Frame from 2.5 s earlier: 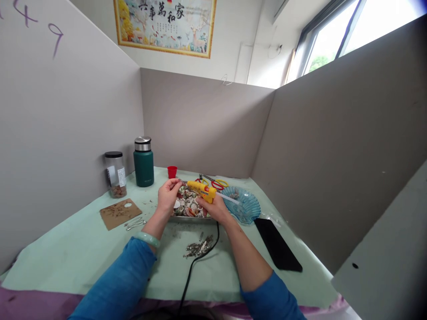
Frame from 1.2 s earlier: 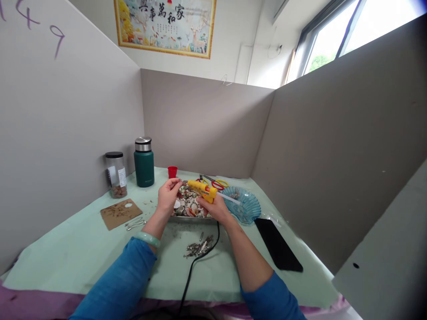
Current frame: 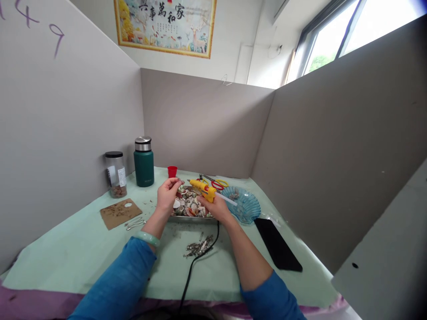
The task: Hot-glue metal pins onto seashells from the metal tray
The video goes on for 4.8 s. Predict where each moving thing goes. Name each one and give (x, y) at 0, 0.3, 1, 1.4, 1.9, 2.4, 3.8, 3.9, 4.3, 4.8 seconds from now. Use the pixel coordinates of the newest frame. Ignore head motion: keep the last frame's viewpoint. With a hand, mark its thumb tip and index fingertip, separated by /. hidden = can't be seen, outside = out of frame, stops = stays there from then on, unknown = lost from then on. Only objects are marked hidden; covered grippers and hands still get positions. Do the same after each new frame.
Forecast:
yellow hot glue gun: (206, 190) (199, 204) stops
small patterned seashell with pin: (181, 182) (183, 182) (196, 193) stops
left hand: (183, 181)/(180, 181) (185, 181)/(182, 181) (192, 189)/(193, 187) (192, 189)/(192, 188) (192, 190)/(193, 188) (192, 190)/(194, 189) (193, 192)/(198, 193) stops
right hand: (198, 198)/(201, 201) (199, 208)/(205, 200) (197, 199)/(196, 192) (199, 197)/(198, 190) (201, 196)/(199, 192) (201, 195)/(200, 194) stops

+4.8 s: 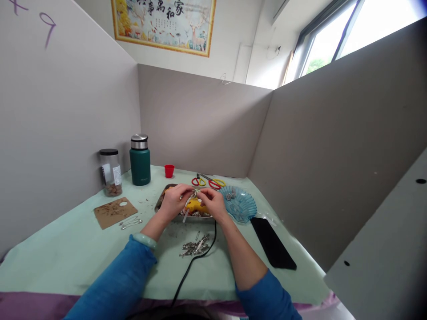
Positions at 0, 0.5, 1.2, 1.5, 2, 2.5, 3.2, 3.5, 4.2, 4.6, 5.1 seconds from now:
left hand: (191, 192)/(194, 191) (191, 192)/(193, 191) (194, 191)/(194, 187) (198, 197)/(194, 187) (197, 195)/(194, 186) (194, 190)/(191, 186) stops

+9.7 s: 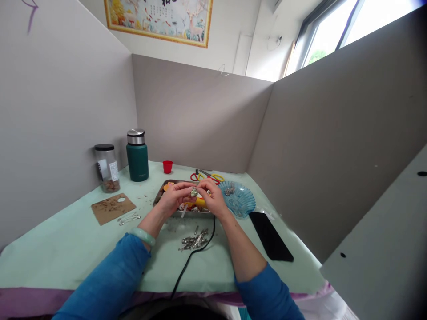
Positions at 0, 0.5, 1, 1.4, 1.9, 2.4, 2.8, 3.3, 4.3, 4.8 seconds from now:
small patterned seashell with pin: (194, 192) (194, 193) (194, 188) (194, 188) (193, 189) (193, 187) (194, 187) (194, 188) (191, 184) (189, 184)
left hand: (193, 189)/(196, 186) (193, 190)/(196, 187) (191, 186)/(192, 183) (192, 187)/(193, 184) (192, 187)/(193, 184) (191, 186)/(193, 183) (192, 188)/(194, 183) (193, 189)/(195, 184) (192, 186)/(191, 181) (188, 182)/(190, 179)
right hand: (199, 188)/(198, 192) (198, 189)/(197, 192) (201, 188)/(198, 184) (199, 190)/(196, 188) (199, 190)/(196, 188) (200, 188)/(197, 185) (202, 187)/(196, 185) (200, 188)/(196, 189) (201, 189)/(197, 189) (193, 204)/(198, 198)

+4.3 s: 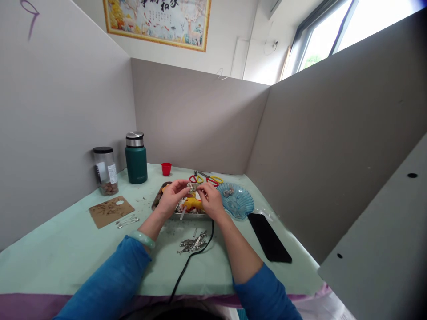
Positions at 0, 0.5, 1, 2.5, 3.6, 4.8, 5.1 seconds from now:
yellow hot glue gun: (191, 204) (192, 202) (193, 200) (202, 183) (206, 180) (210, 180) (213, 179)
left hand: (191, 188)/(190, 183) (187, 185)/(189, 181) (185, 184)/(186, 180) (187, 187)/(187, 181) (190, 188)/(186, 190) (191, 194)/(193, 191) (189, 196)/(193, 194)
right hand: (200, 191)/(196, 191) (192, 207)/(197, 200) (194, 202)/(197, 197) (197, 191)/(195, 193) (201, 188)/(198, 187) (198, 190)/(201, 185) (201, 187)/(205, 184)

